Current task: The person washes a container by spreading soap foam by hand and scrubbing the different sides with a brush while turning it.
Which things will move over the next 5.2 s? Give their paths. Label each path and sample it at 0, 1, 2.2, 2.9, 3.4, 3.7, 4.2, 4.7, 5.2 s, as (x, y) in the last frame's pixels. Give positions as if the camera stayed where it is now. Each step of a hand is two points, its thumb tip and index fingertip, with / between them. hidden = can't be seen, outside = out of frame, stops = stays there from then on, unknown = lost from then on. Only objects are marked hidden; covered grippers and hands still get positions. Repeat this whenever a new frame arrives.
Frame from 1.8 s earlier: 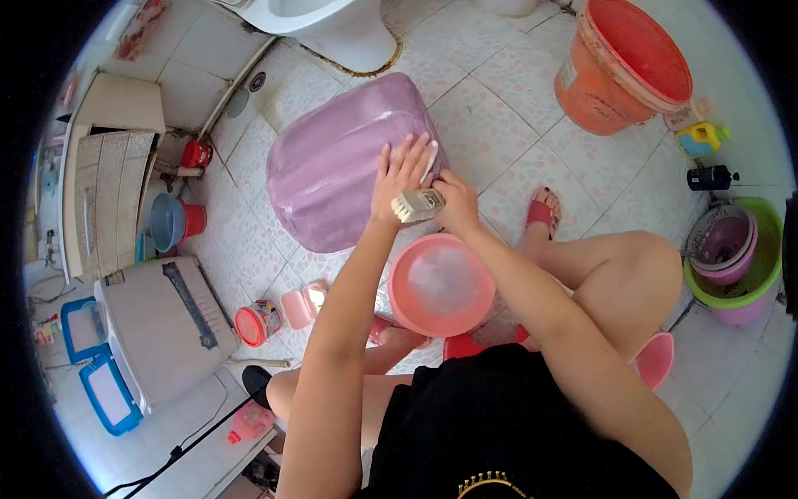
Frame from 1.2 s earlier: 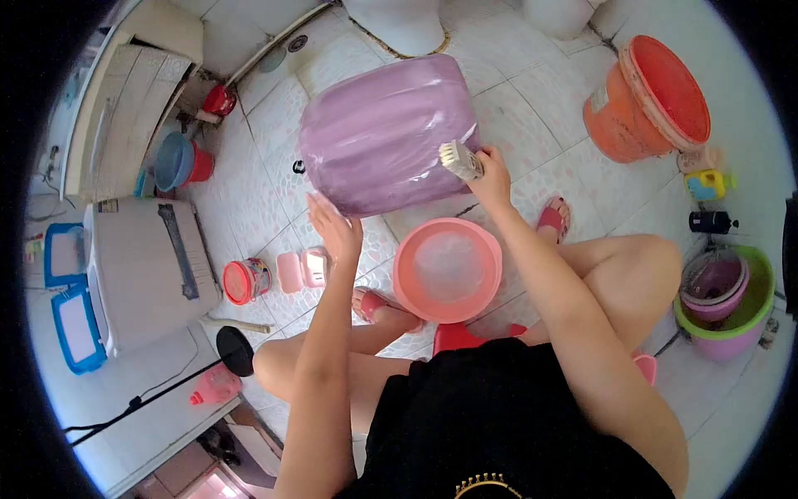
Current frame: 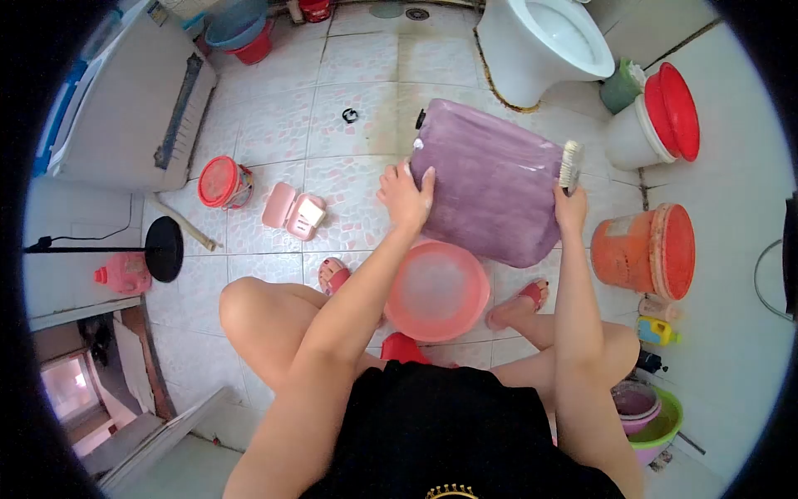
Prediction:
purple suitcase-like container: (489, 181) (492, 183) (495, 183) (485, 181) (466, 189) (467, 183) (465, 185) (470, 178) (463, 190)
scrub brush: (570, 170) (471, 160) (424, 150) (420, 147) (430, 122) (418, 142) (424, 127) (403, 183) (424, 120)
left hand: (433, 174)/(405, 161) (425, 143)/(418, 134) (411, 149)/(424, 150) (434, 192)/(421, 157) (427, 184)/(414, 159) (429, 186)/(420, 167) (427, 185)/(418, 169) (428, 190)/(416, 170) (426, 187)/(411, 166)
right hand: (553, 182)/(570, 187) (470, 180)/(486, 156) (429, 166)/(440, 148) (421, 163)/(433, 138) (427, 132)/(442, 109) (421, 161)/(435, 134) (426, 142)/(437, 116) (413, 197)/(422, 166) (423, 128)/(440, 116)

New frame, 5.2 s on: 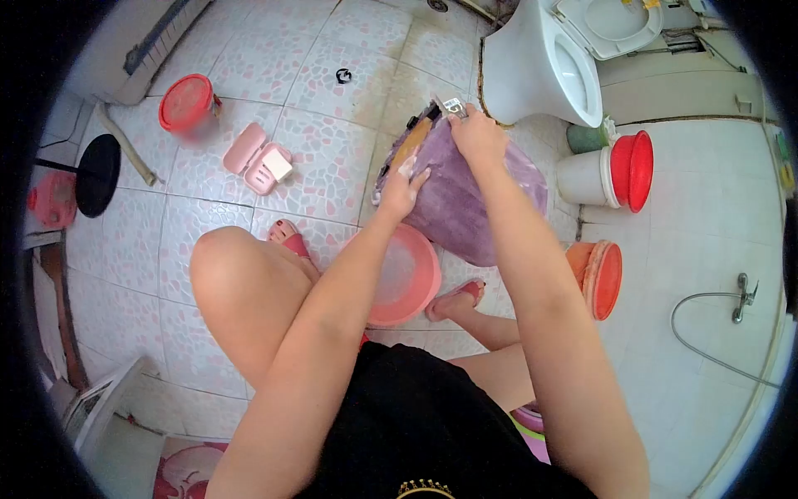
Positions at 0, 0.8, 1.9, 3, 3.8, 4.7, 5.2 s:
purple suitcase-like container: (461, 185) (466, 180) (486, 186) (478, 184) (480, 185) (499, 187) (509, 187)
scrub brush: (454, 110) (452, 118) (484, 187) (453, 188) (449, 210) (541, 217) (543, 217)
left hand: (428, 172)/(416, 147) (428, 172)/(417, 152) (428, 170)/(420, 154) (412, 155)/(411, 155) (425, 161)/(410, 154) (465, 203)/(507, 155) (515, 229)/(547, 193)
right hand: (452, 117)/(468, 112) (453, 133)/(469, 114) (480, 203)/(500, 186) (446, 208)/(472, 189) (441, 227)/(466, 216) (531, 219)/(532, 219) (534, 220)/(533, 218)

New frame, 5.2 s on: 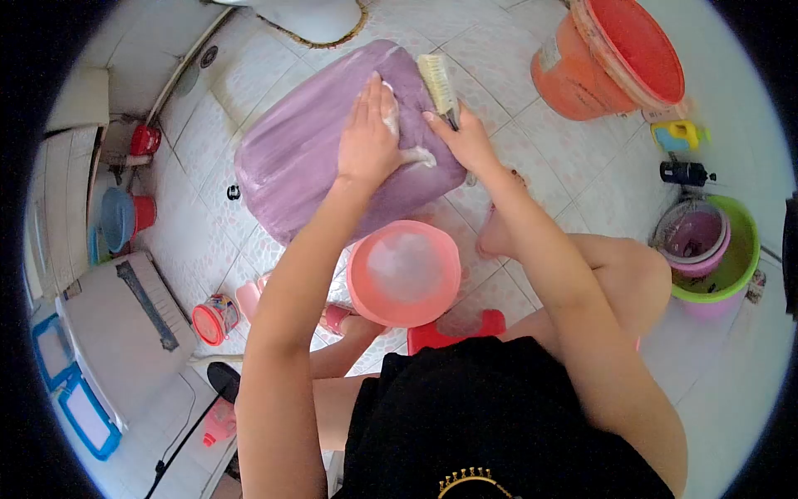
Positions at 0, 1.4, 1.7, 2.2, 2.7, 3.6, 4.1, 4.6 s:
purple suitcase-like container: (349, 141) (352, 149) (343, 150) (341, 147) (323, 182) (298, 194) (304, 188) (305, 183)
scrub brush: (440, 90) (437, 86) (451, 94) (461, 132) (415, 102) (341, 111) (293, 177) (333, 144)
left hand: (419, 152)/(385, 82) (354, 233)/(377, 205) (306, 252)/(285, 225) (321, 246)/(303, 228) (278, 253)/(254, 246) (241, 216)/(233, 202) (235, 217)/(232, 206) (235, 215)/(233, 204)
right hand: (425, 116)/(438, 99) (421, 110)/(438, 96) (427, 128)/(440, 111) (434, 177)/(446, 150) (398, 147)/(416, 140) (358, 139)/(361, 101) (326, 202)/(314, 169) (345, 180)/(354, 139)

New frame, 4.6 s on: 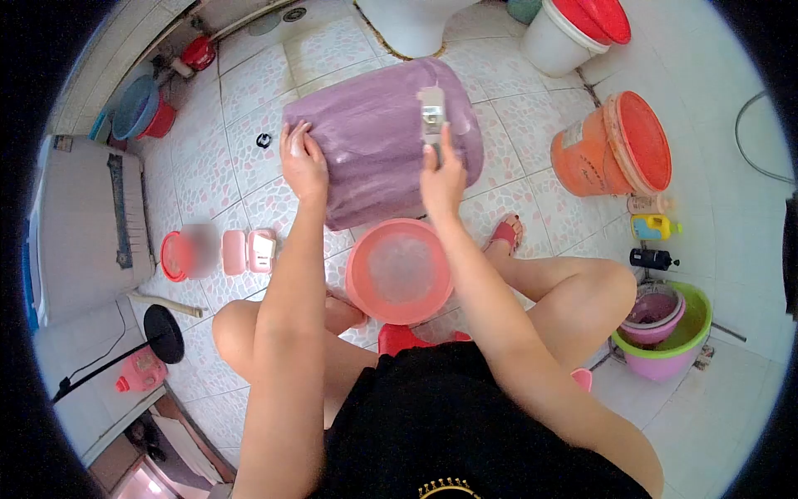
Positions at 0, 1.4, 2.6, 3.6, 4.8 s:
purple suitcase-like container: (383, 141) (383, 140) (396, 130) (397, 127) (368, 141)
scrub brush: (433, 119) (440, 114) (490, 120) (491, 121) (406, 117)
left hand: (306, 136)/(308, 126) (311, 140)/(311, 126) (425, 169)/(444, 141) (394, 165)/(394, 130) (318, 162)/(287, 159)
right hand: (428, 149)/(448, 124) (422, 159)/(441, 121) (467, 143)/(478, 140) (471, 144)/(478, 140) (408, 140)/(422, 111)

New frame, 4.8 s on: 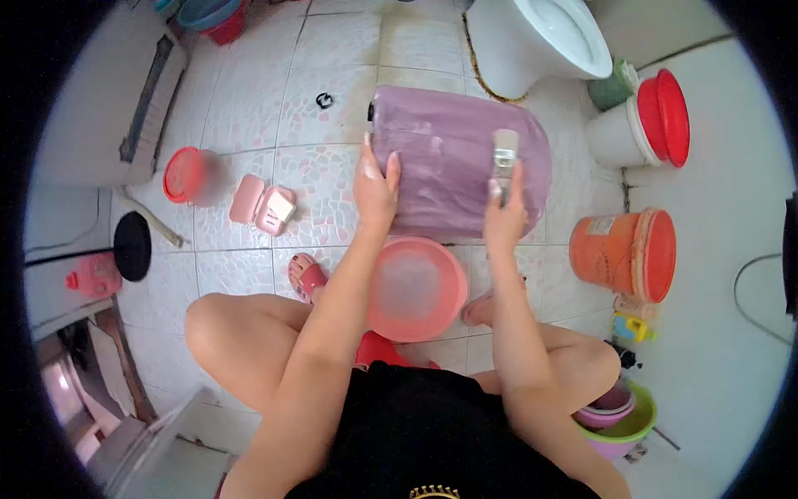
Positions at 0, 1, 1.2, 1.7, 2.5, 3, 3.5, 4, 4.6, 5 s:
scrub brush: (504, 160) (378, 142) (454, 149) (441, 145) (481, 154) (479, 150) (473, 152) (396, 175) (398, 107) (403, 135)
left hand: (400, 157)/(366, 136) (401, 173)/(367, 133) (402, 174)/(370, 134) (399, 172)/(372, 135) (402, 171)/(395, 118) (398, 171)/(394, 121) (405, 173)/(391, 121) (390, 171)/(375, 123) (395, 176)/(373, 131) (395, 176)/(372, 130)
right hand: (496, 181)/(519, 161) (389, 175)/(398, 134) (458, 177)/(476, 145) (436, 177)/(457, 154) (472, 183)/(496, 161) (479, 178)/(496, 154) (466, 180)/(488, 162) (398, 209)/(417, 176) (402, 132)/(418, 107) (404, 170)/(424, 137)

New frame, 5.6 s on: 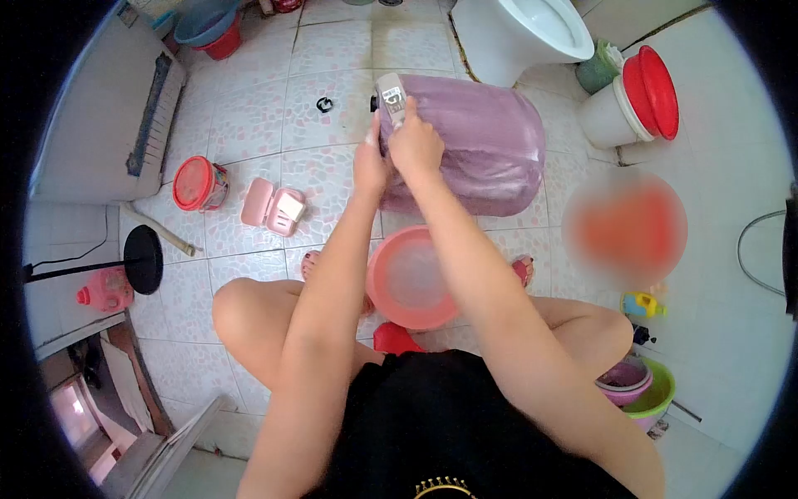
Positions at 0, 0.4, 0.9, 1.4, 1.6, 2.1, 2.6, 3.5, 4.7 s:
scrub brush: (394, 101) (442, 163) (399, 147) (399, 185) (422, 195) (428, 186) (497, 185) (440, 161) (505, 191)
left hand: (396, 151)/(375, 113) (398, 141)/(376, 119) (393, 176)/(374, 134) (379, 179)/(376, 141) (385, 156)/(368, 128) (410, 141)/(418, 118) stops
right hand: (397, 125)/(412, 100) (456, 193)/(464, 166) (404, 168)/(409, 183) (410, 206)/(413, 212) (438, 210)/(448, 214) (439, 197)/(452, 198) (512, 195)/(525, 201) (456, 171)/(469, 176) (517, 199)/(533, 209)

